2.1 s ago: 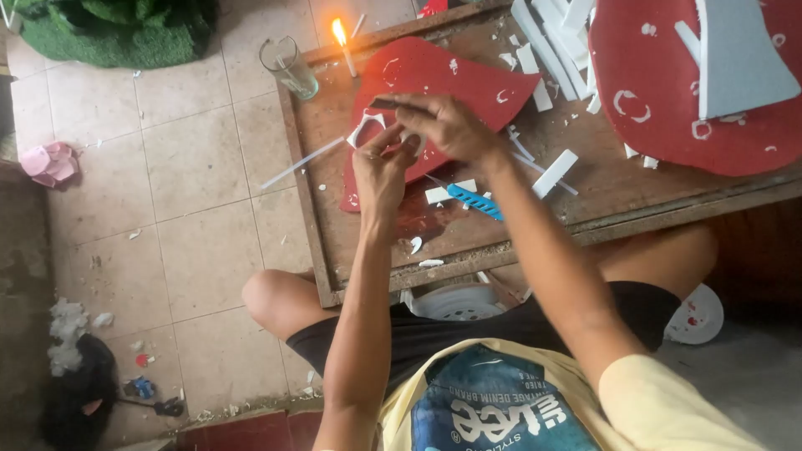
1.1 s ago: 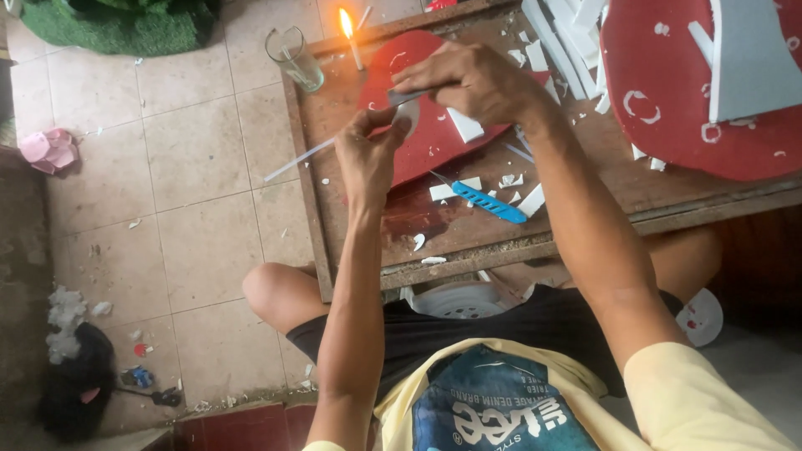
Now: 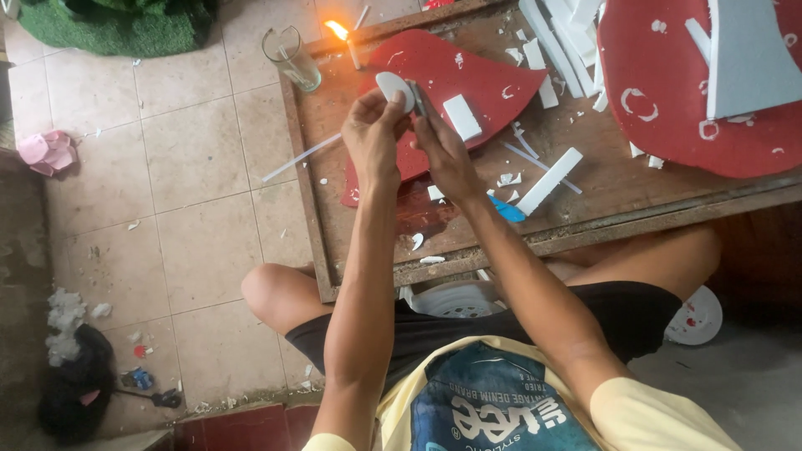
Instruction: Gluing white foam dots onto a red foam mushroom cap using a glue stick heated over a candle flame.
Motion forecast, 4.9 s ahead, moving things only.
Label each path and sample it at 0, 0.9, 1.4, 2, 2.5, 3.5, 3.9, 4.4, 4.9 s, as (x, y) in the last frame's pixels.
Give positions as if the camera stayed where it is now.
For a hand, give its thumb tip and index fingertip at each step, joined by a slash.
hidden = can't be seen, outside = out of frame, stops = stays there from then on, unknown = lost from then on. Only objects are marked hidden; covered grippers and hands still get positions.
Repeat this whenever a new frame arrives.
white foam oval: (395, 90) (373, 96) (397, 168) (389, 126) (378, 125) (437, 211) (354, 174) (346, 186) (346, 181)
blue utility knife: (506, 209) (506, 209) (506, 209) (469, 199) (458, 95) (473, 118) (411, 148) (340, 201) (328, 220)
dark and yellow sandpaper: (419, 99) (402, 126) (544, 129) (561, 160) stops
white rectangular foam block: (462, 116) (462, 116) (462, 116) (462, 116) (455, 106) (559, 121) stops
arch-shaped white foam scrap: (371, 111) (371, 111) (371, 111) (371, 111) (386, 107) (454, 207) stops
left hand: (399, 92)/(388, 92) (381, 97)/(357, 99) (403, 165)/(391, 162) (388, 117)/(382, 121) (374, 118)/(370, 122) (439, 205)/(442, 197) (345, 170)/(338, 158) (347, 181)/(325, 170) (341, 174)/(328, 169)
right hand: (416, 117)/(409, 88) (402, 140)/(403, 114) (546, 129)/(549, 119) (480, 207)/(482, 187) (445, 122)/(473, 105) (469, 124)/(480, 113) (421, 152)/(436, 133) (359, 206)/(368, 194) (379, 209)/(381, 195)

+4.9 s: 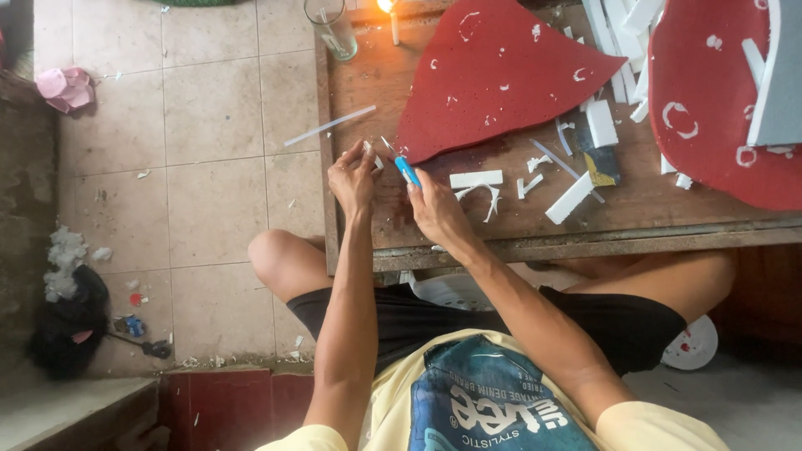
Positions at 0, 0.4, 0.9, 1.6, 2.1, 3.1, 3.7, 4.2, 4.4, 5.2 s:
blue utility knife: (407, 172) (405, 166) (394, 167) (389, 164) (389, 164) (384, 157) (388, 165) (394, 170) (395, 170) (396, 176)
right hand: (407, 187)/(409, 174) (404, 181)/(407, 170) (401, 183)/(399, 161) (399, 190)/(396, 163) (399, 187)/(396, 163) (395, 176)/(393, 156) (402, 188)/(396, 163) (411, 198)/(403, 170) (412, 197)/(403, 171) (413, 202)/(403, 177)

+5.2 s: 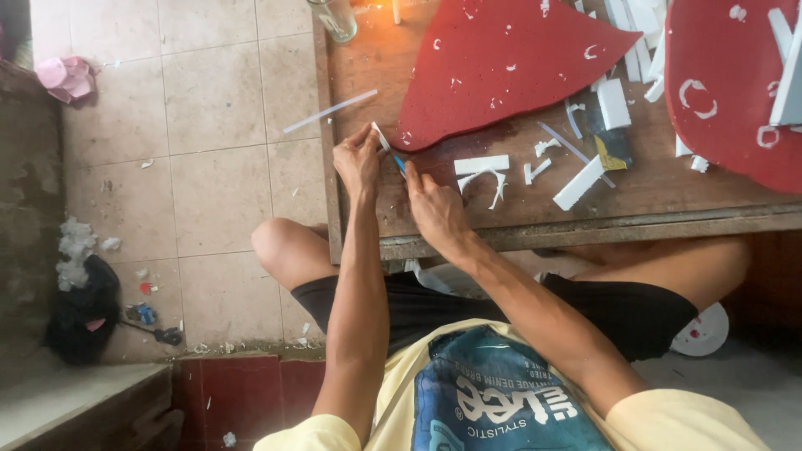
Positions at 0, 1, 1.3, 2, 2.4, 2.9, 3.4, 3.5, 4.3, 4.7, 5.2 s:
white foam oval: (380, 135) (377, 131) (377, 130) (375, 130) (378, 132) (376, 131) (377, 135) (377, 135) (371, 125) stops
blue utility knife: (400, 163) (390, 147) (389, 146) (386, 144) (387, 141) (386, 146) (393, 157) (396, 153) (390, 141) (386, 146) (384, 150)
left hand: (373, 128)/(366, 125) (374, 127)/(366, 122) (374, 129)/(366, 123) (378, 129)/(368, 123) (377, 130)/(367, 125) (376, 131)/(367, 125) (370, 130)/(368, 120) (360, 143)/(361, 109) (376, 129)/(365, 111) (367, 125)/(361, 113) (363, 124)/(357, 113)
right hand: (418, 190)/(407, 164) (400, 168)/(399, 143) (401, 166)/(400, 144) (399, 167)/(395, 144) (399, 163)/(397, 143) (399, 165)/(396, 147) (406, 182)/(400, 156) (406, 173)/(403, 152) (401, 156)/(397, 140) (396, 164)/(392, 143) (395, 172)/(391, 149)

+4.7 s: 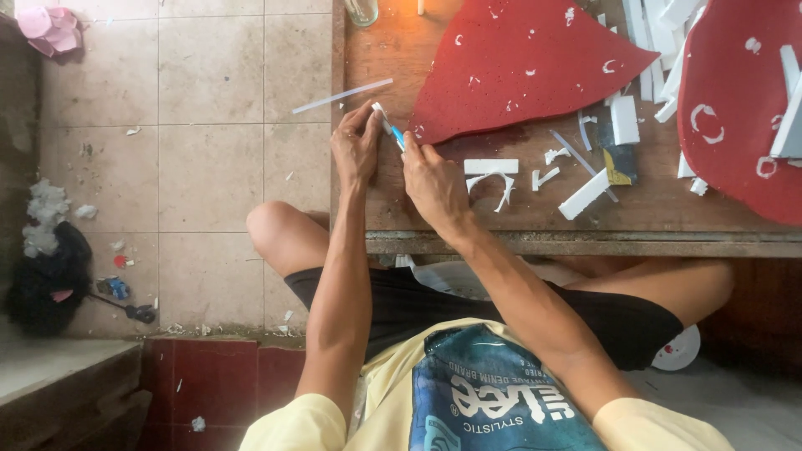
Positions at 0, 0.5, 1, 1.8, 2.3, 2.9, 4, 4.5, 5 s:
blue utility knife: (399, 137) (396, 141) (397, 143) (397, 145) (395, 146) (416, 160) (433, 134) (404, 154) (397, 138)
left hand: (380, 114)/(374, 101) (376, 112)/(370, 100) (375, 113)/(371, 102) (374, 109)/(372, 100) (383, 115)/(368, 98) (378, 115)/(367, 100) (377, 97)/(371, 89) (380, 120)/(372, 110) (381, 118)/(375, 109)
right hand: (407, 156)/(405, 134) (405, 164)/(403, 140) (406, 163)/(404, 141) (405, 164)/(404, 143) (404, 170)/(403, 147) (418, 178)/(422, 159) (427, 152)/(438, 133) (405, 177)/(405, 151) (405, 165)/(402, 133)

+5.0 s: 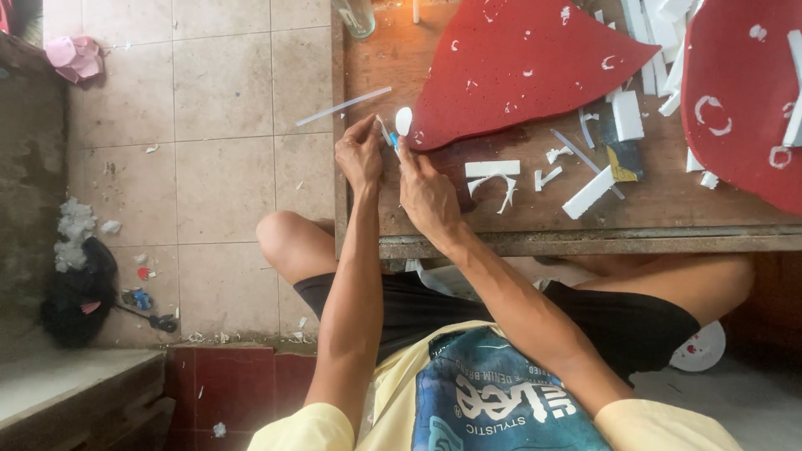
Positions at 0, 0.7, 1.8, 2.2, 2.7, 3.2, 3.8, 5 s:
left hand: (381, 124)/(374, 115) (380, 122)/(374, 115) (393, 148)/(375, 113) (395, 146)/(377, 114) (391, 147)/(381, 113) (392, 146)/(383, 116) (389, 147)/(382, 114) (386, 139)/(392, 140)
right hand: (404, 168)/(400, 136) (406, 167)/(396, 137) (411, 176)/(399, 145) (406, 162)/(397, 138) (411, 171)/(401, 148) (406, 165)/(398, 143) (408, 168)/(400, 147) (417, 169)/(406, 153)

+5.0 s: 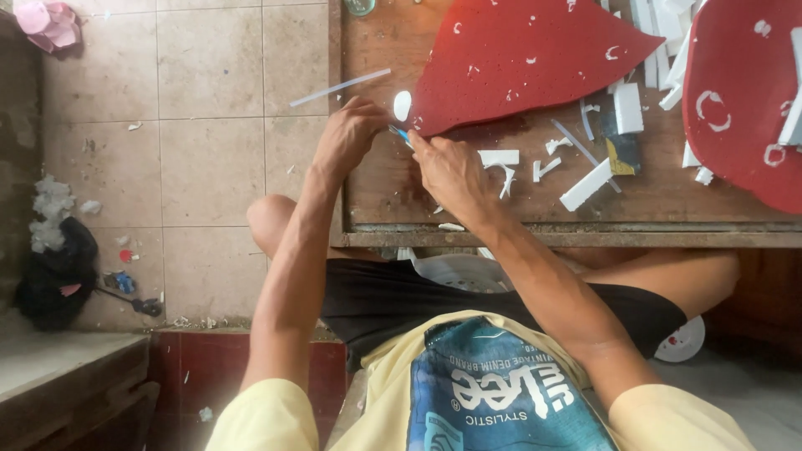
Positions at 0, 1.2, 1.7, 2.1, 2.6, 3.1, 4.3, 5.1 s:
white foam oval: hidden (399, 136) (399, 135) (398, 136) (405, 130) (379, 108) (374, 105) (373, 102)
blue utility knife: (403, 135) (414, 149) (416, 150) (415, 150) (427, 135) (443, 119) (422, 115) (395, 124)
left hand: (387, 125)/(394, 126) (388, 129)/(391, 133) (389, 126)/(391, 131) (390, 127)/(390, 134) (407, 134)/(415, 126) (380, 108)/(382, 96) (373, 105)/(374, 80) (371, 107)/(367, 83)
right hand: (420, 156)/(409, 139) (432, 169)/(419, 151) (431, 172)/(419, 151) (428, 170)/(417, 152) (444, 144)/(452, 149) (453, 130)/(444, 119) (416, 132)/(420, 125) (402, 151)/(396, 116)

